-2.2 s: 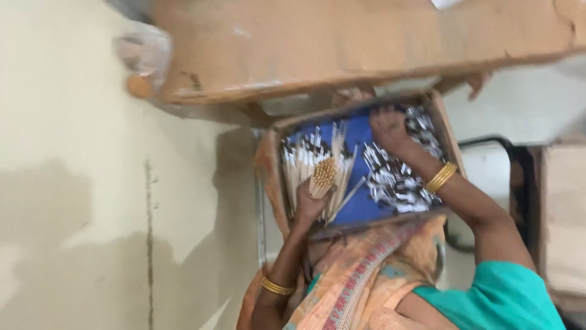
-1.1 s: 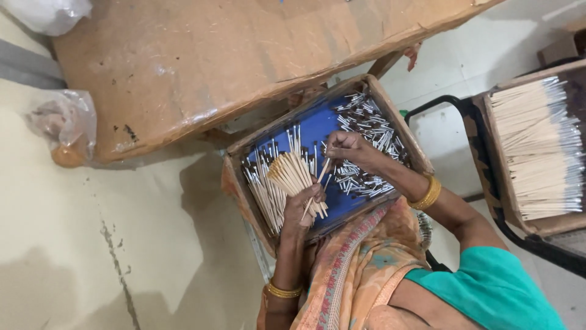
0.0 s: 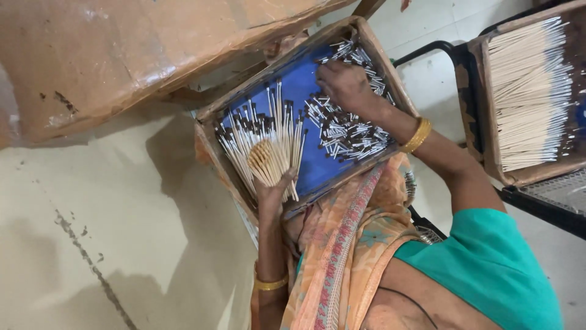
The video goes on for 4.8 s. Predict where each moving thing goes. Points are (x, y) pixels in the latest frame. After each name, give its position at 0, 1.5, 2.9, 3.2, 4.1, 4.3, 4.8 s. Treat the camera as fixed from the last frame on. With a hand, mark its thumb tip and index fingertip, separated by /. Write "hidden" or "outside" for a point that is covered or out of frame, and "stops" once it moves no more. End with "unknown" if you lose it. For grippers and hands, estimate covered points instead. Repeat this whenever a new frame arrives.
bundle of wooden brush handles: (268, 163) (274, 164) (269, 156) (275, 149) (269, 159) (276, 154) (308, 160)
left hand: (292, 170)/(277, 163) (299, 165)/(293, 157) (297, 157)/(282, 155) (302, 154)/(300, 149) (293, 162)/(285, 152) (301, 160)/(299, 153) (314, 163)/(308, 156)
right hand: (320, 84)/(322, 81) (327, 69)/(329, 61) (321, 73)/(322, 70) (321, 99)/(318, 101) (314, 89)/(311, 86) (317, 109)/(314, 110) (323, 126)/(323, 129)

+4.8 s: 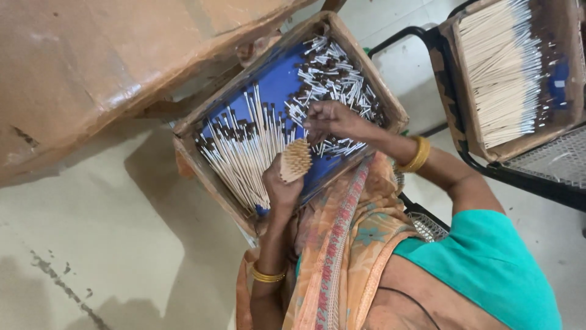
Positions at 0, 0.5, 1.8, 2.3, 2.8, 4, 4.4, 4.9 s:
bundle of wooden brush handles: (295, 160) (263, 162) (252, 168) (262, 158) (296, 162) (284, 162) (261, 177) (261, 163)
left hand: (301, 163)/(294, 156) (285, 169)/(265, 172) (275, 172)/(252, 165) (285, 161)/(286, 158) (300, 168)/(290, 158) (298, 160)/(290, 154) (281, 181)/(272, 177) (288, 165)/(287, 158)
right hand: (306, 124)/(306, 127) (305, 80)/(304, 70) (286, 75)/(290, 69) (297, 116)/(294, 117) (299, 115)/(297, 103) (296, 122)/(297, 126) (289, 76)/(279, 67) (298, 113)/(295, 114)

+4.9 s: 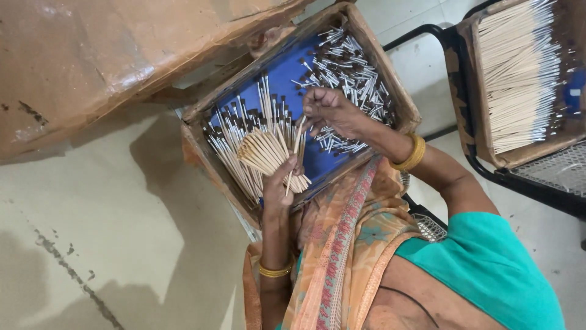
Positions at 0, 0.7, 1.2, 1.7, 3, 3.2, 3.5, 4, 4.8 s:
bundle of wooden brush handles: (267, 156) (261, 166) (270, 155) (265, 172) (260, 184) (259, 165) (272, 153) (292, 168) (275, 152)
single wooden brush handle: hidden hidden hidden hidden hidden (282, 164) (299, 155) hidden hidden
left hand: (294, 159)/(293, 153) (282, 171)/(274, 166) (295, 160)/(293, 154) (285, 177)/(276, 171) (280, 186)/(266, 181) (286, 166)/(274, 155) (298, 157)/(298, 152) (292, 172)/(287, 161) (300, 156)/(299, 150)
right hand: (308, 107)/(305, 108) (312, 79)/(303, 72) (311, 109)/(308, 106) (287, 82)/(288, 81) (301, 107)/(304, 108) (294, 109)/(298, 107) (316, 104)/(313, 104) (302, 114)/(309, 119) (318, 105)/(316, 106)

